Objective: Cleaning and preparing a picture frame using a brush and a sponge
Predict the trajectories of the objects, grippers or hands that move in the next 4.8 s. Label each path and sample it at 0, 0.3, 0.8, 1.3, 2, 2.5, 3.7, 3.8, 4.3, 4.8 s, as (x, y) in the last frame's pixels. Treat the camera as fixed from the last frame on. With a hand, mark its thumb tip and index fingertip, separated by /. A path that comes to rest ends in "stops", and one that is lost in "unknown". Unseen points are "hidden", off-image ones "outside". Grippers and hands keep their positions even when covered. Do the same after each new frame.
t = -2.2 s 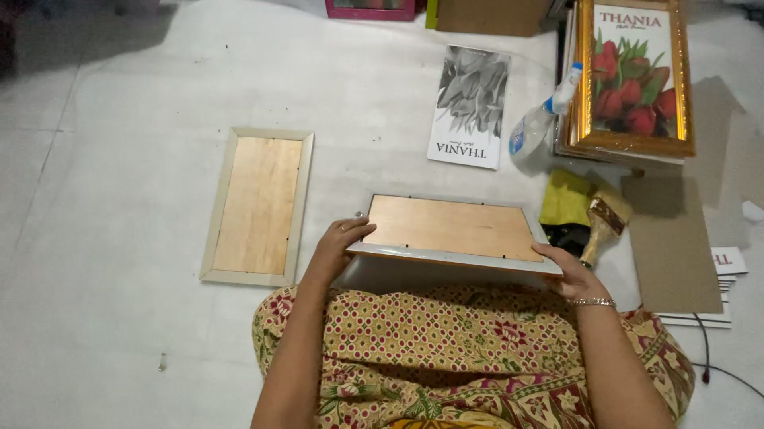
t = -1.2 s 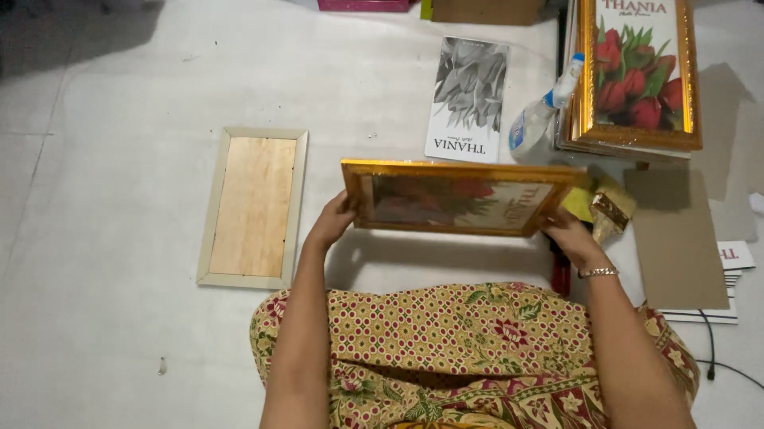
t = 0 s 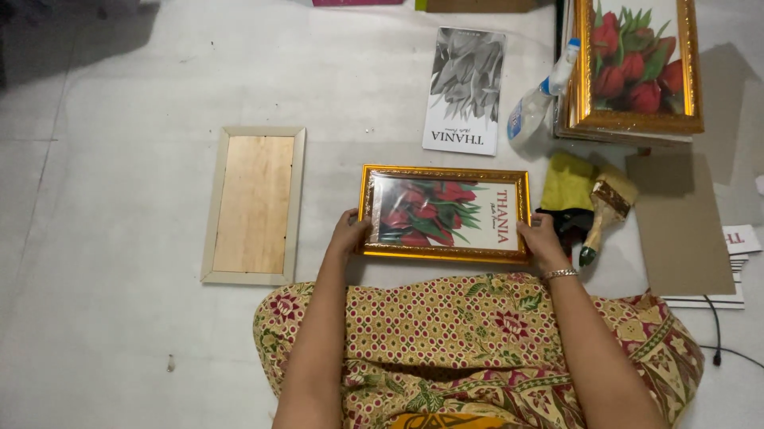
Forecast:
wide wooden-handled paintbrush: (609, 205) (609, 205) (609, 205) (609, 205) (636, 191) (560, 216) (529, 177) (514, 222) (410, 230) (391, 215)
left hand: (374, 217)/(364, 211) (370, 219)/(363, 220) (370, 217)/(359, 216) (372, 221)/(357, 217) (369, 220)/(358, 219) (368, 222)/(358, 218) (364, 205)/(335, 198) (363, 205)/(335, 198) (353, 202)/(338, 198) (350, 200)/(338, 198)
right hand: (515, 221)/(531, 216) (516, 231)/(529, 217) (515, 230)/(527, 220) (516, 226)/(527, 218) (659, 196)/(705, 190) (563, 215)/(565, 206) (533, 187)/(539, 178) (527, 225)/(525, 221) (407, 235)/(405, 224) (387, 209)/(387, 203)

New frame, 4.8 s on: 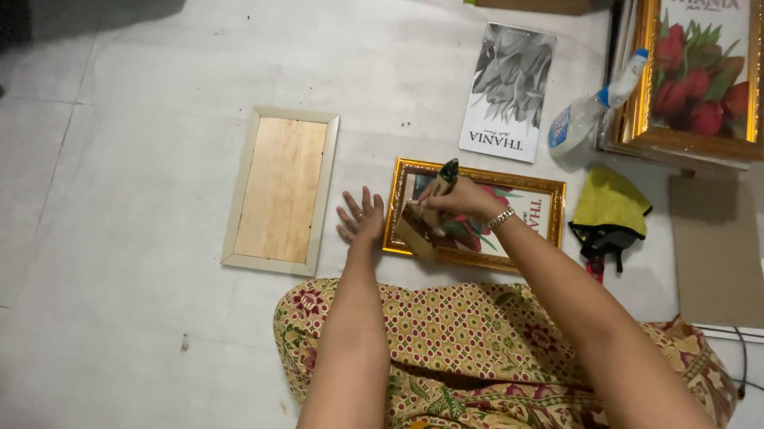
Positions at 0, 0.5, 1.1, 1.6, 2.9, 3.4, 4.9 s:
wide wooden-handled paintbrush: (425, 216) (417, 174) (554, 212) (535, 171) (434, 200) (440, 177) (468, 234)
right hand: (422, 210)/(421, 202) (420, 183)/(420, 174) (566, 221)/(557, 208) (533, 180)/(536, 168) (429, 197)/(430, 187) (431, 180)/(440, 172) (471, 232)/(473, 220)

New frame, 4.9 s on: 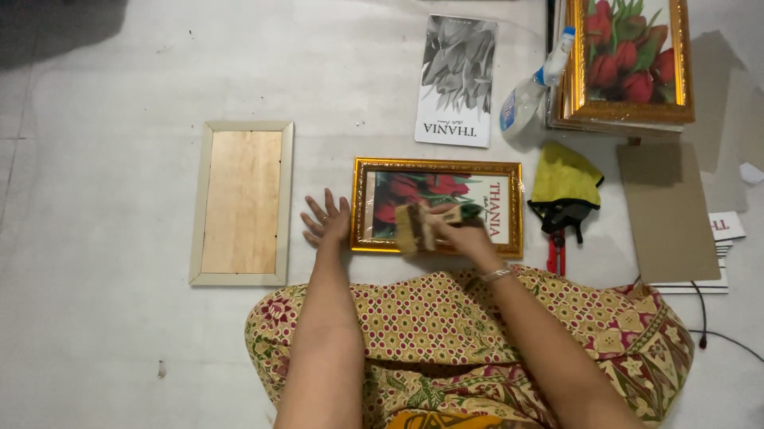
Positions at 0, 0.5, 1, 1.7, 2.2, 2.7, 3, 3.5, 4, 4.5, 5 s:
wide wooden-handled paintbrush: (426, 226) (513, 203) (511, 177) (527, 178) (426, 223) (638, 178) (604, 194) (595, 182) stops
clear spray bottle with blue nozzle: (526, 98) (526, 98) (526, 98) (526, 98) (526, 98) (526, 98) (526, 98) (526, 98) (521, 100) (541, 232) (490, 243)
right hand: (431, 224)/(432, 213) (513, 200)/(517, 195) (517, 165)/(517, 166) (537, 174)/(539, 175) (426, 223)/(426, 211) (621, 214)/(610, 198) (589, 215)/(602, 201) (550, 149)/(550, 142) (525, 68)/(551, 60) (507, 196)/(519, 197) (450, 220)/(462, 212)

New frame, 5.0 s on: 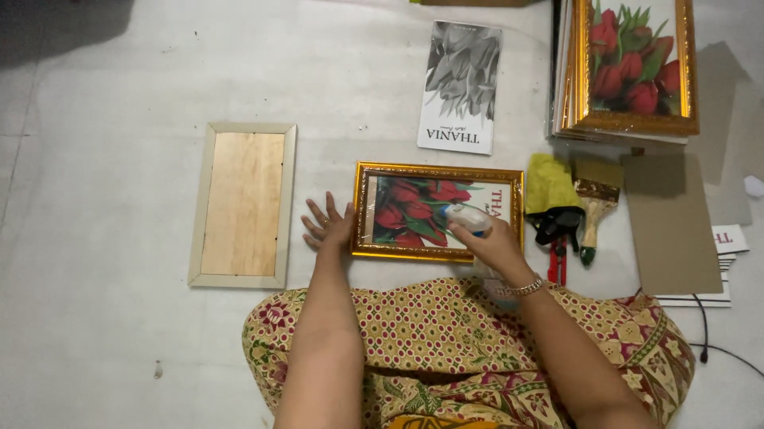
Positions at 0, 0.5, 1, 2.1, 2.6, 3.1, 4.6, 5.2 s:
clear spray bottle with blue nozzle: (489, 254) (536, 127) stops
yellow and black cleaning cloth: (553, 195) (553, 195) (553, 195) (436, 237) (381, 215) (494, 202) (377, 197) (484, 221)
right hand: (449, 230)/(461, 221) (538, 97)/(560, 83) (573, 157)/(588, 149) (448, 249)/(436, 234) (374, 231)/(377, 212) (501, 208)/(509, 187) (377, 211)/(373, 182) (487, 228)/(492, 213)

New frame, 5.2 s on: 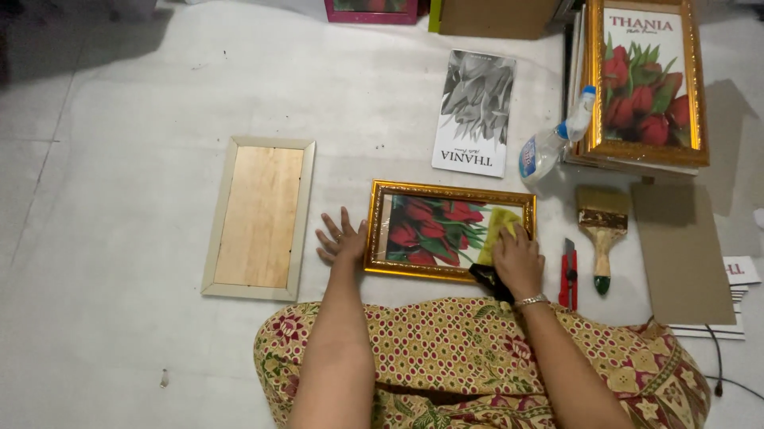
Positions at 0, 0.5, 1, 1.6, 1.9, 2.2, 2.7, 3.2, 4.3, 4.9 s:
yellow and black cleaning cloth: (499, 236) (387, 229) (500, 253) (434, 256) (495, 249) (496, 203) (455, 239) (421, 255) (405, 190) (387, 246)
right hand: (497, 246)/(502, 230) (385, 251)/(377, 225) (501, 265)/(494, 255) (440, 271)/(431, 263) (501, 258)/(497, 247) (499, 211)/(497, 196) (464, 251)/(452, 240) (432, 275)/(414, 266) (411, 196)/(398, 182) (391, 263)/(377, 254)

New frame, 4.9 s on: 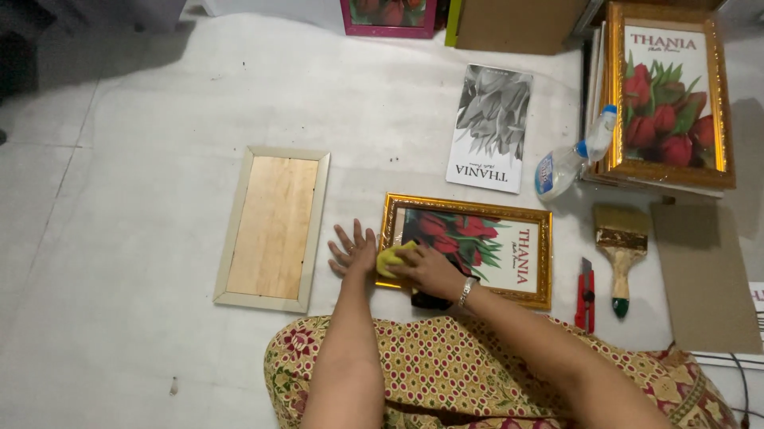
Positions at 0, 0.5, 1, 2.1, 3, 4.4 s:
yellow and black cleaning cloth: (399, 261) (409, 206) (534, 222) (522, 246) (489, 275) (497, 263)
right hand: (402, 278)/(389, 268) (409, 213)/(399, 197) (522, 231)/(535, 211) (515, 262)/(520, 239) (498, 286)/(489, 282) (496, 276)/(492, 262)

